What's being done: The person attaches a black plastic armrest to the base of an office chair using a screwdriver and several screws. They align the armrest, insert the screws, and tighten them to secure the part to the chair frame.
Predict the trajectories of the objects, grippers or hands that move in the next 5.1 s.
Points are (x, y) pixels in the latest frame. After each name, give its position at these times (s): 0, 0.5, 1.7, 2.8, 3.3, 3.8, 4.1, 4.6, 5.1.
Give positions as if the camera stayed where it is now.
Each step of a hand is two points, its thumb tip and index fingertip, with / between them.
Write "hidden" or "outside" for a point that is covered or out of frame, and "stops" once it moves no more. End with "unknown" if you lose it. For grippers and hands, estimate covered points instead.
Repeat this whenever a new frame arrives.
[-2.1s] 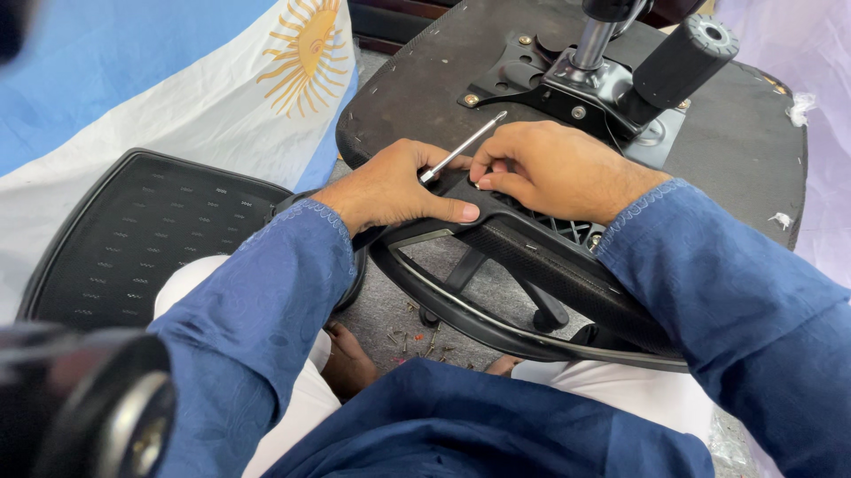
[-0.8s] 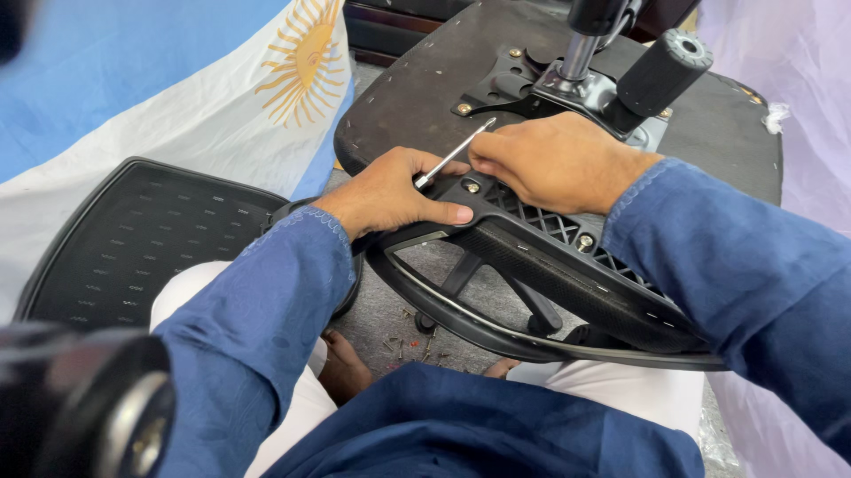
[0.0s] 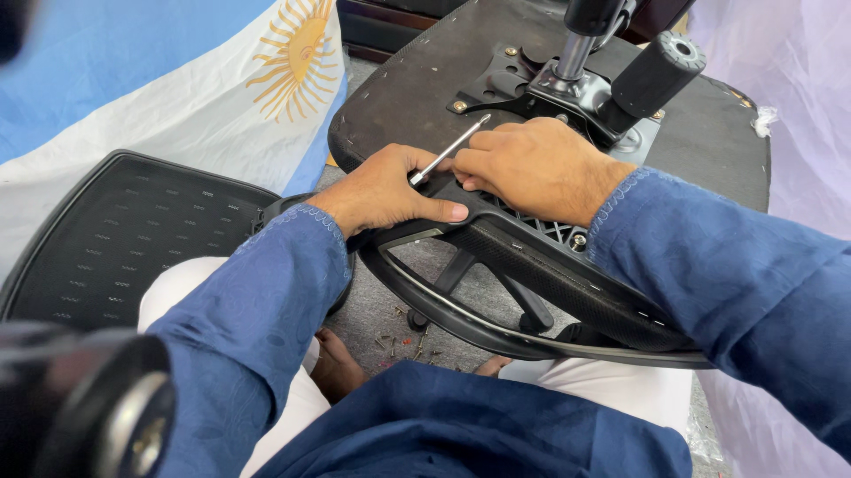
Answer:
black-handled screwdriver: (414, 181) (415, 174) (454, 85) (475, 90) (478, 92) (475, 94) (481, 93) (476, 95) (473, 91)
left hand: (463, 220)/(461, 189) (439, 190)/(454, 163) (455, 114)/(459, 98) (463, 127)/(463, 117) (451, 136)/(461, 127) (453, 167)/(461, 146) (460, 171)/(463, 146) (470, 169)/(468, 156) (466, 161)/(467, 154)
right hand: (467, 187)/(457, 168) (480, 165)/(478, 98) (457, 141)/(444, 125) (469, 141)/(453, 121) (469, 142)/(455, 123) (470, 142)/(458, 123) (470, 142)/(460, 122) (463, 129)/(460, 74) (466, 109)/(456, 60)

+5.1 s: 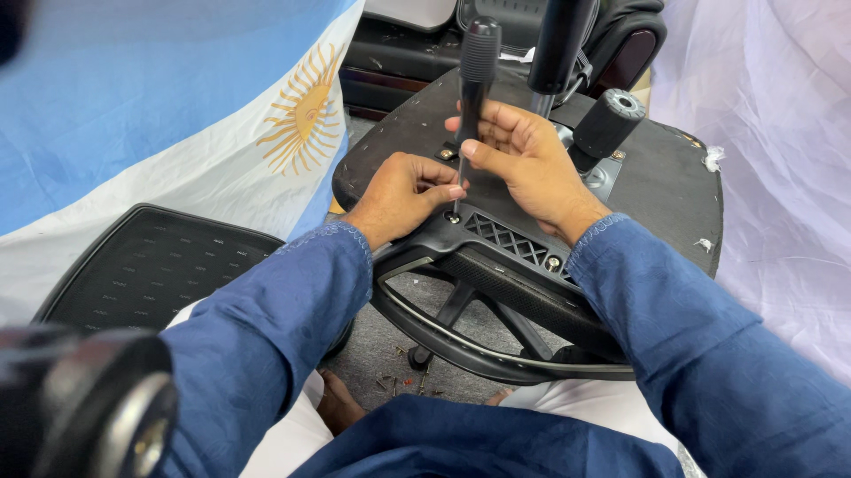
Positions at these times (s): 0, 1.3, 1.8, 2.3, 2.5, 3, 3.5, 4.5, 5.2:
black-handled screwdriver: (468, 131) (486, 138) (462, 136) (457, 138) (476, 138) (468, 140) (470, 137) (468, 141) (463, 142)
left hand: (462, 192)/(463, 186) (472, 193)/(473, 190) (466, 194)/(468, 184) (465, 201)/(464, 193) (474, 208)/(464, 199) (475, 205)/(465, 196) (470, 200)/(467, 195) (470, 204)/(458, 203) (469, 202)/(463, 202)
right hand: (461, 147)/(453, 106) (461, 152)/(455, 110) (467, 154)/(459, 107) (459, 153)/(451, 110) (458, 161)/(458, 121) (451, 162)/(457, 127) (453, 155)/(455, 119) (451, 158)/(453, 118) (463, 155)/(455, 113)

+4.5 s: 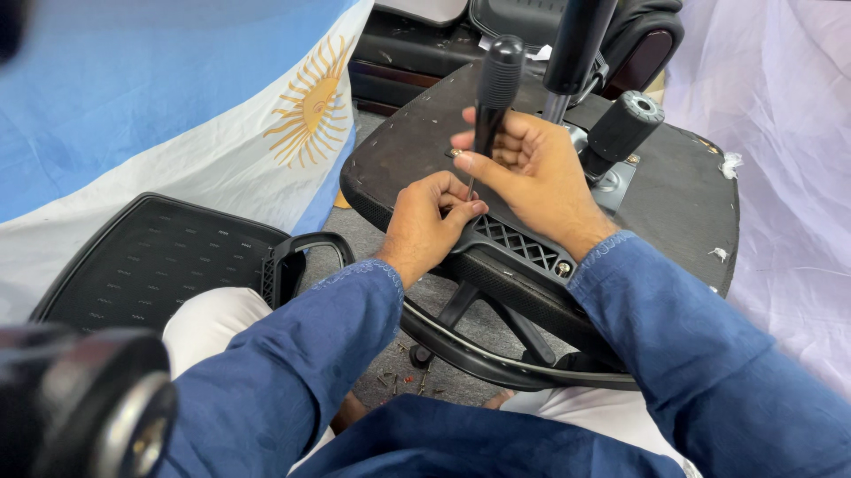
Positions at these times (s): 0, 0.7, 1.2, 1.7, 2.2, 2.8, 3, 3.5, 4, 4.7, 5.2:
black-handled screwdriver: (483, 142) (478, 143) (495, 144) (488, 143) (488, 143) (493, 145) (498, 146) (485, 146) (502, 144) (498, 138) (495, 132)
left hand: (482, 206)/(470, 205) (482, 204)/(474, 204) (483, 207)/(477, 204) (487, 206)/(481, 203) (491, 210)/(482, 196) (488, 210)/(484, 202) (487, 210)/(481, 205) (487, 210)/(480, 208) (493, 211)/(485, 201) (470, 186)/(476, 186) (477, 198)/(482, 192)
right hand: (467, 160)/(469, 119) (479, 158)/(471, 114) (481, 159)/(469, 114) (482, 168)/(474, 135) (472, 161)/(475, 130) (478, 169)/(479, 130) (477, 171)/(485, 132) (473, 171)/(480, 130) (484, 164)/(494, 128) (481, 163)/(490, 141) (481, 157)/(488, 118)

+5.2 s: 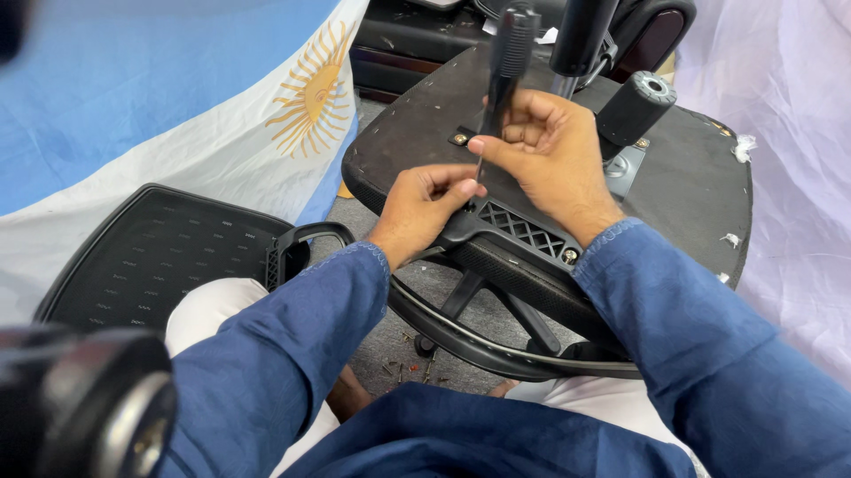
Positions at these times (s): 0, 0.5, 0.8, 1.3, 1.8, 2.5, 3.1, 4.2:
right hand: (478, 146)/(484, 105) (488, 138)/(483, 91) (481, 141)/(472, 100) (472, 150)/(475, 115) (480, 137)/(471, 89) (474, 140)/(465, 85) (472, 134)/(472, 82) (472, 153)/(477, 104)

